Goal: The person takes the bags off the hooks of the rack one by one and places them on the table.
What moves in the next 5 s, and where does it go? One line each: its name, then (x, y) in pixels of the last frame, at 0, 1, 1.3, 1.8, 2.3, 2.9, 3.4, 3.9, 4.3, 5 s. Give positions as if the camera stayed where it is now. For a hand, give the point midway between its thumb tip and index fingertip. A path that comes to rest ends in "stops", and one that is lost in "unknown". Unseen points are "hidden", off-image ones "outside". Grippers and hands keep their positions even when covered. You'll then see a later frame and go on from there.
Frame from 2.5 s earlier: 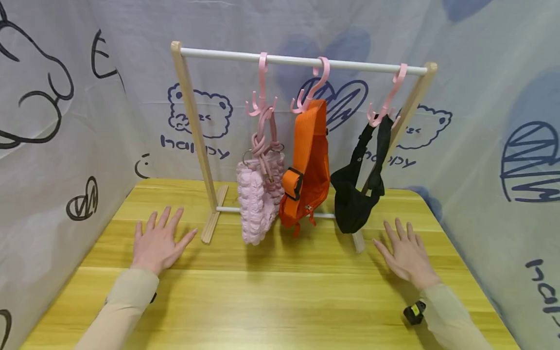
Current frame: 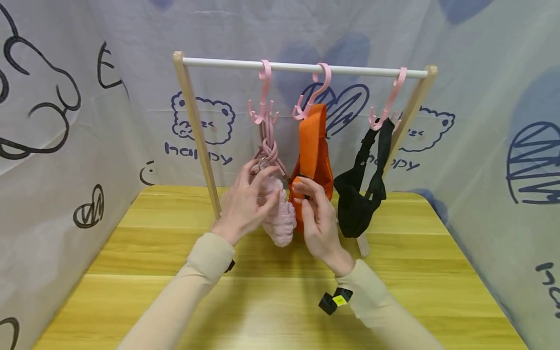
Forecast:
pink quilted handbag: (277, 206) (260, 201) (252, 204) (246, 205) (244, 207) (246, 207) (249, 208) (245, 207) stops
left hand: (276, 180) (252, 188) (238, 188) (227, 178) (228, 177) (227, 181) (230, 182) (225, 179) (221, 145) (242, 125)
right hand: (296, 190) (284, 194) (281, 194) (273, 186) (272, 142) (259, 120) (252, 121) stops

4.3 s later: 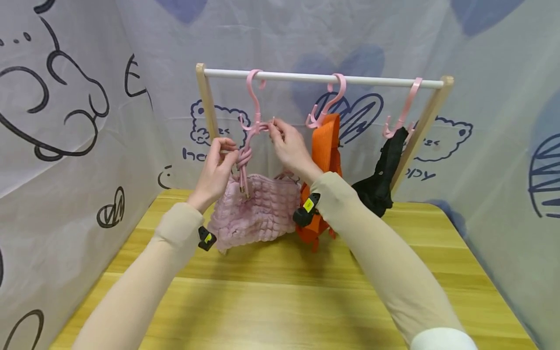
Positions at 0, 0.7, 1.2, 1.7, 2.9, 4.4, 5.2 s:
left hand: (237, 151) (258, 132) (257, 130) (255, 129) (259, 127) (258, 128) (254, 128)

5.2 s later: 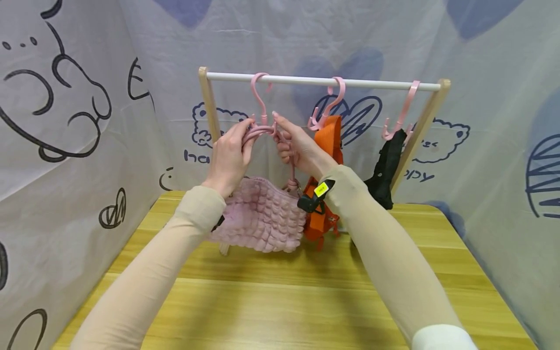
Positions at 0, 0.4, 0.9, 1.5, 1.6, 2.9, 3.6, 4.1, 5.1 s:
pink quilted handbag: (259, 217) (259, 217) (260, 215) (262, 209) (263, 207) (263, 212) (251, 227) (241, 230) (237, 241)
left hand: (255, 130) (254, 130) (253, 130) (253, 130) (253, 130) (255, 134) (252, 152) (245, 149) (221, 156)
right hand: (273, 129) (272, 128) (272, 127) (271, 127) (269, 127) (270, 137) (267, 161) (263, 192) (263, 210)

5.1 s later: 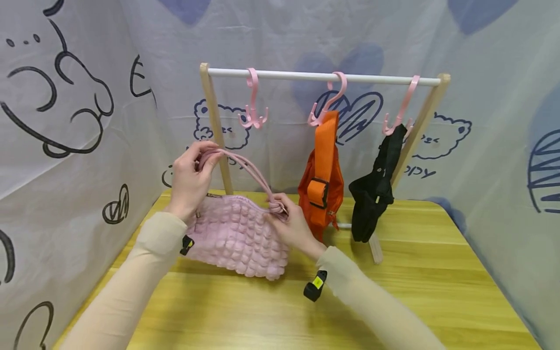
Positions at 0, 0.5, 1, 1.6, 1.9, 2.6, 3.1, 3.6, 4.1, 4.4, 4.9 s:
pink quilted handbag: (238, 236) (240, 241) (246, 244) (251, 246) (249, 244) (241, 246) (224, 247) (217, 240) (210, 232) (212, 241) (201, 262)
left hand: (222, 152) (215, 169) (214, 184) (211, 206) (214, 224) (194, 215) (185, 205) (177, 199) (172, 194) (170, 196) (162, 207)
right hand: (264, 207) (266, 205) (265, 205) (265, 202) (263, 200) (263, 204) (258, 211) (255, 226) (253, 235) (253, 236) (256, 229)

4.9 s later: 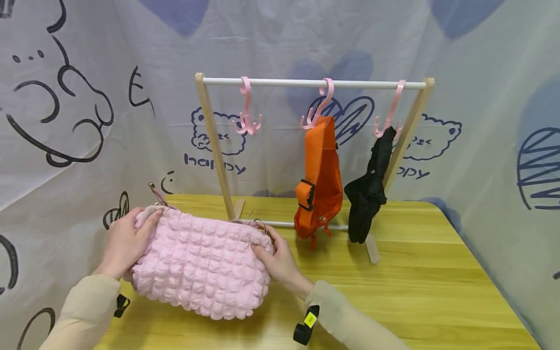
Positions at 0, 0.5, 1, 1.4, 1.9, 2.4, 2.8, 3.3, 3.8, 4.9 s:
pink quilted handbag: (200, 264) (194, 278) (198, 282) (200, 280) (206, 280) (202, 279) (192, 276) (186, 273) (183, 271) (174, 272)
left hand: (161, 211) (160, 227) (163, 238) (172, 241) (199, 264) (194, 267) (185, 265) (180, 262) (177, 261) (198, 226)
right hand: (253, 232) (244, 241) (244, 240) (245, 244) (228, 282) (227, 291) (218, 287) (212, 284) (208, 282) (232, 245)

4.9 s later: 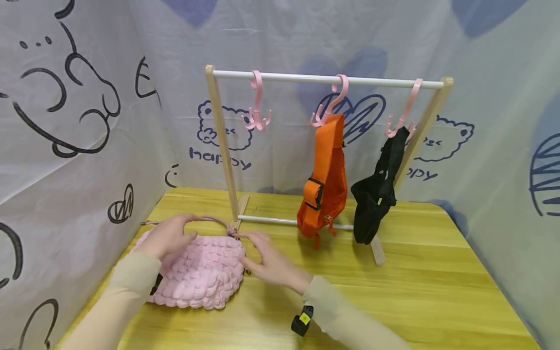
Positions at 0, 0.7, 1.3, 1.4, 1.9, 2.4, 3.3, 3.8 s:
orange waist bag: (323, 193) (323, 193) (323, 193) (323, 193) (324, 193) (320, 197) (306, 208) (298, 214)
left hand: (202, 222) (240, 179) (276, 178) (281, 177) (299, 170) (304, 173) (283, 173) (276, 176)
right hand: (237, 242) (309, 191) (324, 191) (322, 192) (313, 202) (303, 210) (309, 199) (332, 157)

